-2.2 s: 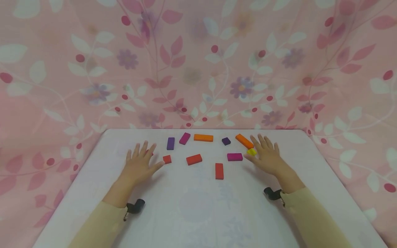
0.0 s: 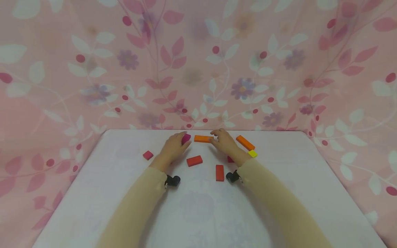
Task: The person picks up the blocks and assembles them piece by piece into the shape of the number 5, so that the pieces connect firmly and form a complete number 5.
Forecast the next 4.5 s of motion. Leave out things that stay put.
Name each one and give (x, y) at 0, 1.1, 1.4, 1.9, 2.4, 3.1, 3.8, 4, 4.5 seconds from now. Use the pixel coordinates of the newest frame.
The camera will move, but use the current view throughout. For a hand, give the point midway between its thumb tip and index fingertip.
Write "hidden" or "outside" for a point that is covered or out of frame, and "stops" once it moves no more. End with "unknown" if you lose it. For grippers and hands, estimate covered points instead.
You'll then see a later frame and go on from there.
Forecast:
magenta rectangular block: (186, 138) (187, 138) (189, 139) (192, 139) stops

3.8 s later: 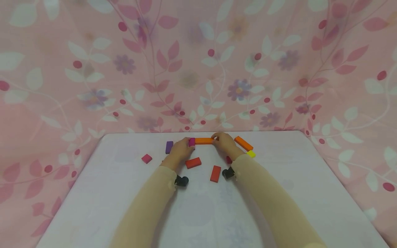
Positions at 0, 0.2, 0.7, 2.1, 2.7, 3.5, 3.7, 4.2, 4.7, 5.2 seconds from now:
small dark purple square block: hidden hidden hidden (228, 141) (225, 142) (219, 141) stops
right hand: (211, 140) (211, 140) (210, 140) (228, 141) (227, 143) (219, 141) stops

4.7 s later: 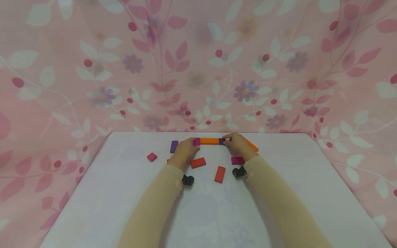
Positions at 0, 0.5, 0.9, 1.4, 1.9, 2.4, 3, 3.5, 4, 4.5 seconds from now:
right hand: (222, 141) (222, 141) (222, 141) (222, 141) (222, 141) (223, 140) (232, 141) (239, 142) (245, 144) (250, 146)

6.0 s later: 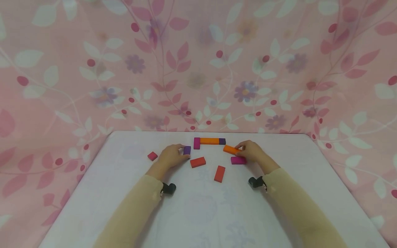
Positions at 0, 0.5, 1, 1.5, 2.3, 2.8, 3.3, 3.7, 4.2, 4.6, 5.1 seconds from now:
purple rectangular block: (187, 151) (190, 152) (194, 154) (196, 154) stops
long orange block: (233, 151) (229, 152) (224, 154) (219, 155) (216, 156) stops
left hand: (186, 152) (189, 154) (193, 156) (195, 155) (196, 155) (196, 155) (194, 147) (192, 143) stops
right hand: (235, 152) (230, 153) (226, 155) (220, 156) (217, 157) (216, 157) (216, 151) (217, 146) (222, 139) stops

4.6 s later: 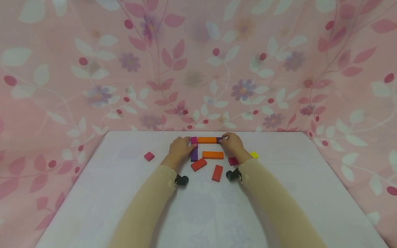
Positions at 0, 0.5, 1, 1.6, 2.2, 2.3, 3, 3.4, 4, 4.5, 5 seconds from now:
left hand: (192, 142) (192, 142) (192, 142) (192, 142) (192, 149) (192, 150) (192, 155) stops
right hand: (220, 139) (220, 140) (220, 139) (221, 140) (218, 148) (217, 149) (216, 155) (214, 157) (212, 157) stops

